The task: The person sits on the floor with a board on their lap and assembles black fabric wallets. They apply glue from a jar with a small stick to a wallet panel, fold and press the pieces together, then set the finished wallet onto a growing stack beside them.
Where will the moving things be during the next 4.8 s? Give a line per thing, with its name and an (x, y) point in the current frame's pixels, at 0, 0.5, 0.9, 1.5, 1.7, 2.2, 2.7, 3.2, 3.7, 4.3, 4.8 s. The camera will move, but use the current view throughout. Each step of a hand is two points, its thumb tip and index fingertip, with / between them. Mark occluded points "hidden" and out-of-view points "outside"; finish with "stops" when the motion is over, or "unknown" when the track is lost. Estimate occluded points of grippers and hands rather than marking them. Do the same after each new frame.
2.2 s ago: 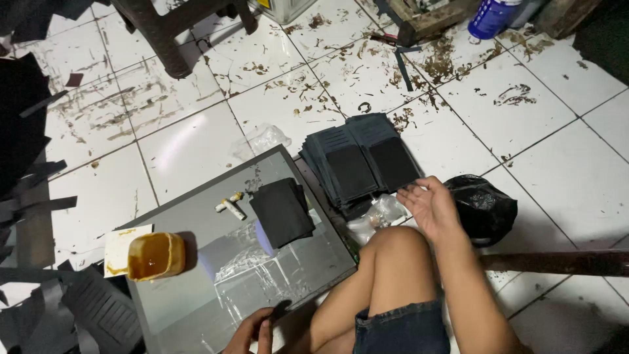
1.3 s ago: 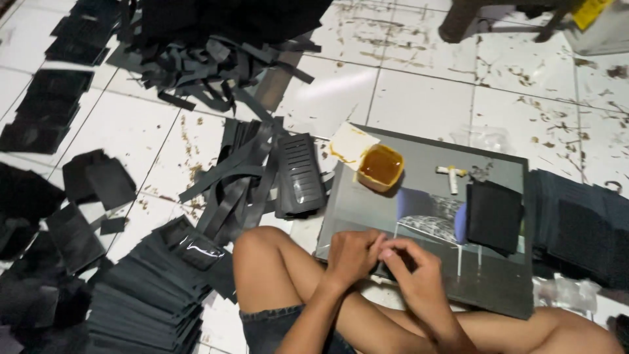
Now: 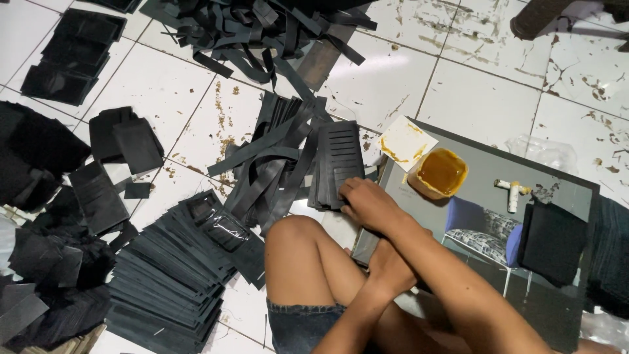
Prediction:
dark wallet panel with card slots and clear window: (342, 163) (381, 174) (475, 285) (485, 255) (469, 251) (474, 246) stops
small white glue applicator stick: (513, 198) (513, 198) (513, 198) (513, 198) (513, 198) (513, 198) (513, 198) (537, 190) (453, 178) (468, 191) (584, 238)
left hand: (420, 253)/(418, 253) (422, 247)/(417, 257) (417, 249)/(419, 240) (430, 242)/(426, 239) (434, 245)/(417, 250) (444, 247)/(450, 230) (453, 254)/(462, 229) (449, 250)/(463, 225) (451, 248)/(456, 227) (450, 243)/(456, 222) (453, 244)/(458, 219)
right hand: (344, 211)/(344, 197) (408, 178)/(404, 172) (553, 310)/(550, 268) (491, 308)/(503, 286) (474, 307)/(484, 291) (480, 301)/(495, 284) (503, 211)/(519, 208) (532, 200)/(530, 195) (449, 180)/(450, 174) (471, 187)/(469, 188) (596, 237)/(586, 244)

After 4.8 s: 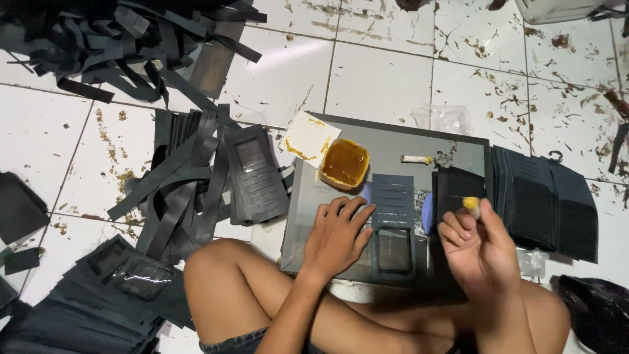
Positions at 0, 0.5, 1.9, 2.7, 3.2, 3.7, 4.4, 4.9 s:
small white glue applicator stick: (473, 206) (421, 226) (378, 217) (380, 277) (382, 188) (351, 164) (418, 193) (416, 215)
left hand: (370, 230)/(371, 204) (368, 230)/(369, 204) (356, 224)/(370, 204) (359, 226)/(366, 202) (366, 229)/(370, 206) stops
right hand: (484, 201)/(476, 210) (430, 235)/(430, 228) (379, 220)/(376, 217) (380, 282)/(379, 278) (388, 197)/(388, 186) (347, 164)/(352, 160) (431, 183)/(421, 171) (414, 216)/(414, 213)

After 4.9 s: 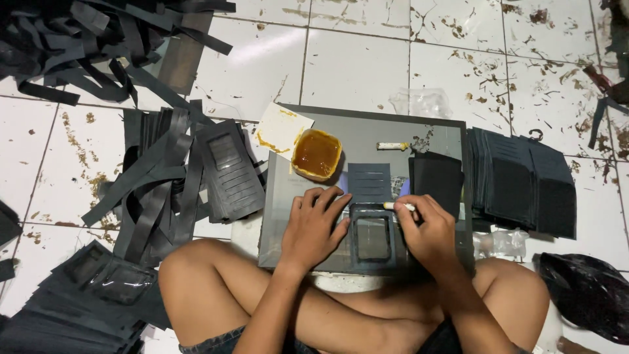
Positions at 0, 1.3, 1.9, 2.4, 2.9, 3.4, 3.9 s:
small white glue applicator stick: (398, 206) (401, 265) (357, 268) (357, 174) (340, 153) (377, 195) (362, 220)
left hand: (347, 222)/(351, 198) (345, 219)/(345, 194) (344, 218)/(344, 194) (344, 221)/(350, 201) (342, 217)/(348, 202) (335, 217)/(351, 199) (334, 218)/(350, 199)
right hand: (397, 207)/(396, 204) (399, 266)/(400, 263) (358, 271)/(357, 269) (361, 180)/(361, 169) (344, 149)/(344, 150) (390, 184)/(381, 182) (363, 217)/(359, 216)

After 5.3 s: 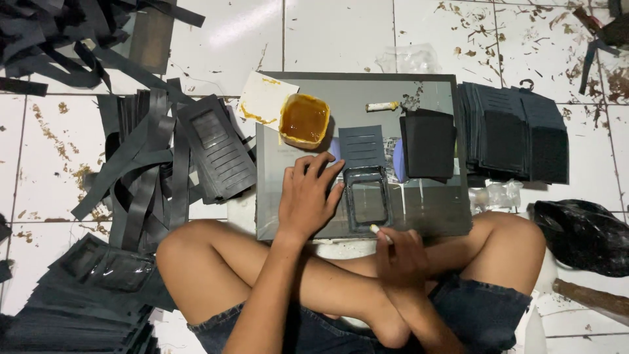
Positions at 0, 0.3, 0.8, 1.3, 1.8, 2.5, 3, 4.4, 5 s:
small white glue applicator stick: (380, 233) (380, 239) (377, 236) (382, 225) (373, 233) (373, 230) (379, 234) (359, 170) (350, 190)
left hand: (341, 184)/(341, 162) (340, 184)/(340, 161) (338, 184)/(341, 161) (338, 184)/(341, 162) (337, 184)/(340, 162) (339, 183)/(341, 162) (333, 183)/(346, 165) (326, 181)/(342, 163) (324, 181)/(339, 163)
right hand: (381, 235)/(383, 229) (384, 242)/(385, 240) (385, 238)/(383, 234) (386, 228)/(384, 223) (376, 236)/(376, 232) (377, 236)/(375, 230) (379, 237)/(379, 239) (355, 168)/(357, 167) (347, 186)/(349, 187)

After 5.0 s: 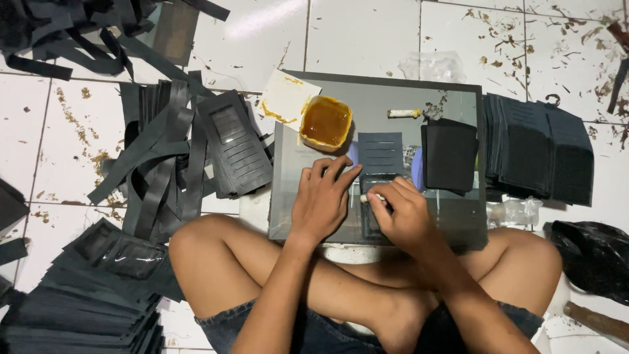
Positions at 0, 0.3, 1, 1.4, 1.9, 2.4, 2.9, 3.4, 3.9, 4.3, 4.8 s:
small white glue applicator stick: (371, 198) (373, 210) (422, 129) (412, 122) (409, 127) stops
black rectangular fabric piece: (449, 155) (449, 155) (449, 155) (449, 155) (449, 155) (451, 161) (456, 171) (434, 257) (455, 282) (493, 271) (456, 260)
black rectangular fabric piece: hidden hidden hidden hidden hidden hidden hidden hidden (447, 287) (459, 207) (448, 172)
left hand: (345, 187)/(361, 170) (345, 187)/(361, 170) (351, 188)/(365, 169) (351, 188)/(368, 168) (352, 187)/(362, 167) (355, 190)/(363, 172) (368, 214)/(373, 203) (445, 273)/(438, 280) (466, 304)/(450, 297) (445, 207)/(441, 208) (459, 293)/(440, 267)
right hand: (368, 194)/(371, 195) (369, 206)/(371, 206) (425, 141)/(429, 138) (410, 130)/(418, 124) (405, 175)/(394, 165) (443, 182)/(462, 168) (461, 201)/(466, 190) (439, 298)/(438, 278) (452, 302)/(445, 293) (498, 297)/(495, 293) (442, 290)/(450, 277)

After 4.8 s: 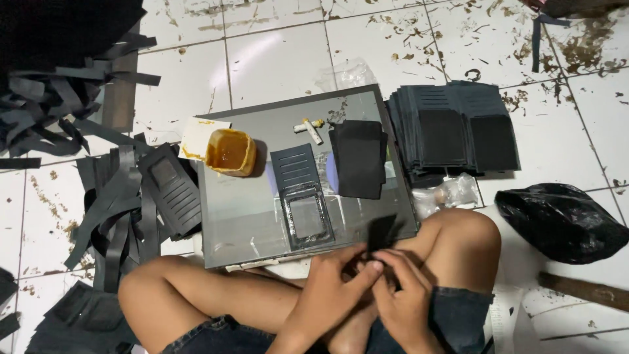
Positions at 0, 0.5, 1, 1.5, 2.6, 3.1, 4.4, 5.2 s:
black rectangular fabric piece: (381, 239) (320, 238) (310, 214) (313, 214) (314, 216) (315, 217) (315, 211) (315, 211)
left hand: (373, 269)/(364, 249) (304, 248)/(303, 261) (289, 220)/(288, 225) (295, 218)/(286, 230) (296, 218)/(283, 194) (288, 215)/(287, 191) (274, 213)/(294, 193) (296, 216)/(295, 197)
right hand: (373, 270)/(376, 256) (340, 246)/(339, 240) (329, 208)/(334, 212) (330, 207)/(339, 212) (330, 209)/(342, 215) (334, 207)/(338, 202) (303, 259)/(290, 220) (309, 226)/(303, 193)

